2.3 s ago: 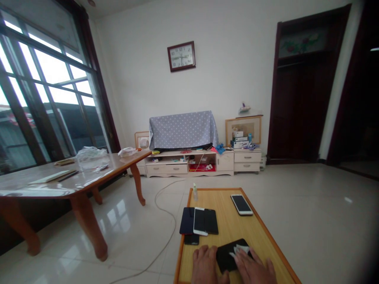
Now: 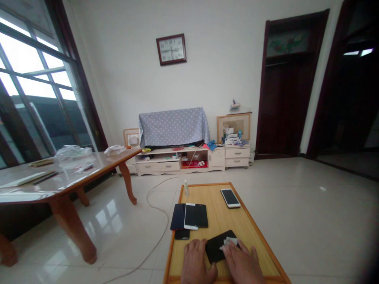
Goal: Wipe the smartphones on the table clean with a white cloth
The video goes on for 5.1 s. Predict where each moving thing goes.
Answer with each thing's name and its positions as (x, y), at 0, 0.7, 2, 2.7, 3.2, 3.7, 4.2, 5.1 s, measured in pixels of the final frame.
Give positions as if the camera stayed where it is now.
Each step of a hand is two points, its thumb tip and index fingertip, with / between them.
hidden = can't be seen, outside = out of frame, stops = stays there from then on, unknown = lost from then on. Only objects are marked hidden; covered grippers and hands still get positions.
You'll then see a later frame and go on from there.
white cloth: (229, 244) (223, 242) (213, 250) (227, 231) (226, 229) (228, 232) (230, 241) (231, 246)
right hand: (225, 251)/(223, 247) (220, 251)/(217, 247) (210, 255)/(207, 259) (224, 236)/(222, 231) (223, 237)/(221, 229) (225, 240)/(224, 232) (225, 250)/(222, 244) (227, 256)/(222, 250)

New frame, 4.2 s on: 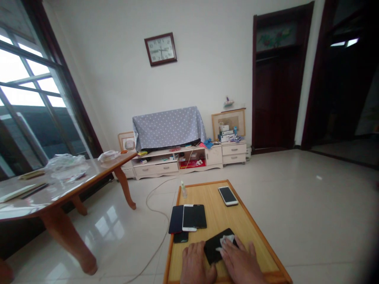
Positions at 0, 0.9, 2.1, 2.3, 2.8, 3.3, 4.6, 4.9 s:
white cloth: (227, 242) (228, 247) (230, 234) (217, 243) (217, 239) (217, 235) (218, 233) (223, 232)
left hand: (211, 267)/(206, 245) (213, 267)/(207, 244) (209, 264)/(206, 240) (208, 262)/(205, 241) (208, 263)/(205, 240) (207, 263)/(204, 240) (207, 263)/(201, 237) (210, 266)/(202, 238)
right hand: (222, 252)/(219, 246) (225, 258)/(219, 252) (224, 243)/(221, 238) (216, 253)/(210, 248) (216, 248)/(210, 244) (216, 244)/(209, 240) (215, 241)/(211, 234) (221, 240)/(217, 233)

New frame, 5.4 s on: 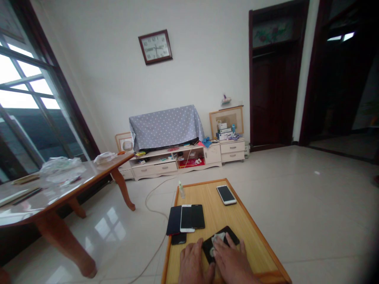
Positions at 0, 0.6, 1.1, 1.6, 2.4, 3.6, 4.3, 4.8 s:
white cloth: (217, 241) (232, 240) (235, 242) (235, 242) (216, 253) (224, 232) (207, 239) (208, 246)
left hand: (208, 266)/(201, 240) (211, 267)/(206, 246) (211, 269)/(207, 249) (211, 270)/(207, 248) (209, 270)/(206, 248) (211, 271)/(206, 247) (208, 269)/(203, 241) (205, 267)/(201, 242)
right hand: (217, 252)/(212, 242) (229, 250)/(225, 241) (231, 252)/(228, 244) (231, 252)/(229, 246) (215, 264)/(209, 260) (219, 241)/(216, 236) (206, 247)/(200, 242) (206, 259)/(201, 249)

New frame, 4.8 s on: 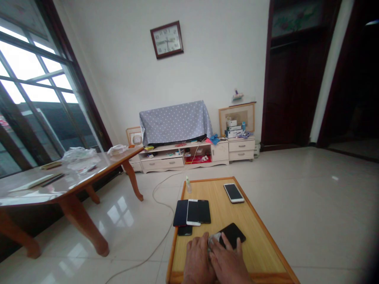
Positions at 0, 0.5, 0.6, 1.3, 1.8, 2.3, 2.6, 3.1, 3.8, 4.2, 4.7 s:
black smartphone with blue back: (228, 237) (227, 239) (227, 240) (224, 241) (225, 241) (225, 240) (225, 242) (223, 241) (224, 240) (219, 242) (217, 245)
white cloth: (214, 240) (216, 244) (216, 245) (237, 236) (236, 242) (237, 241) (232, 246) (233, 237) (236, 224) (226, 234) (222, 238)
left hand: (211, 259)/(208, 235) (213, 264)/(209, 237) (213, 263)/(209, 237) (218, 265)/(211, 239) (218, 266)/(211, 241) (218, 264)/(211, 240) (218, 264)/(211, 240) (218, 259)/(209, 238) (210, 257)/(209, 237) (209, 255)/(207, 236) (206, 251)/(204, 234)
right hand: (213, 251)/(208, 242) (215, 257)/(211, 246) (216, 257)/(212, 247) (234, 245)/(231, 238) (233, 250)/(230, 245) (234, 250)/(231, 242) (233, 249)/(230, 249) (238, 239)/(236, 232) (241, 224)/(239, 222) (232, 232)/(227, 229) (229, 238)/(224, 235)

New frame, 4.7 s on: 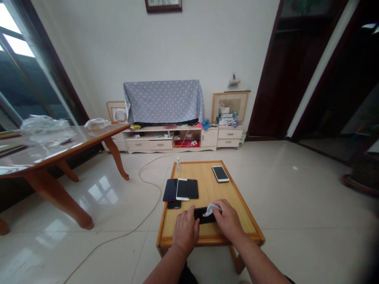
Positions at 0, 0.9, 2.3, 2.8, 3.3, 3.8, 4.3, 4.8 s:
black smartphone with blue back: (205, 215) (205, 216) (206, 213) (210, 212) (208, 212) (210, 213) (229, 229) outside
white cloth: (211, 209) (215, 212) (205, 216) (198, 221) (222, 204) (228, 208) (245, 210) (253, 274)
left hand: (195, 220)/(194, 207) (197, 222)/(198, 221) (196, 222)/(198, 221) (197, 223)/(199, 221) (199, 220)/(200, 221) (199, 218)/(199, 218) (222, 247)/(219, 240) outside/(245, 255)
right hand: (217, 208)/(213, 206) (220, 211)/(216, 209) (210, 211)/(207, 213) (204, 213)/(201, 217) (226, 201)/(224, 205) (232, 205)/(227, 205) (257, 211)/(243, 203) (275, 272)/(250, 245)

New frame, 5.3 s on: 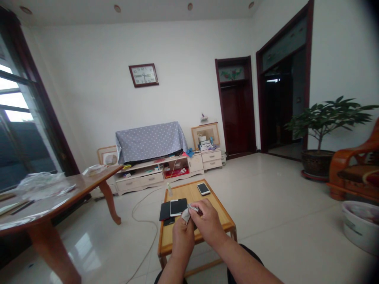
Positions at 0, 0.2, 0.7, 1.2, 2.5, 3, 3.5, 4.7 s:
black smartphone with blue back: (192, 219) (193, 220) (190, 221) (189, 221) (185, 216) (185, 216) (190, 214) (190, 214)
white cloth: (187, 215) (196, 207) (193, 211) (190, 209) (188, 210) (185, 213) (196, 206) (200, 211)
left hand: (194, 216)/(198, 215) (191, 218)/(193, 211) (189, 221)/(191, 212) (188, 220)/(188, 211) (184, 223)/(185, 214) (185, 221)/(187, 214) (186, 223)/(190, 212) (189, 226)/(198, 217)
right hand: (193, 211)/(191, 208) (201, 204)/(198, 205) (199, 206)/(195, 207) (196, 207)/(194, 208) (194, 206)/(192, 208) (194, 207)/(191, 208) (198, 206)/(197, 208) (201, 206)/(204, 209)

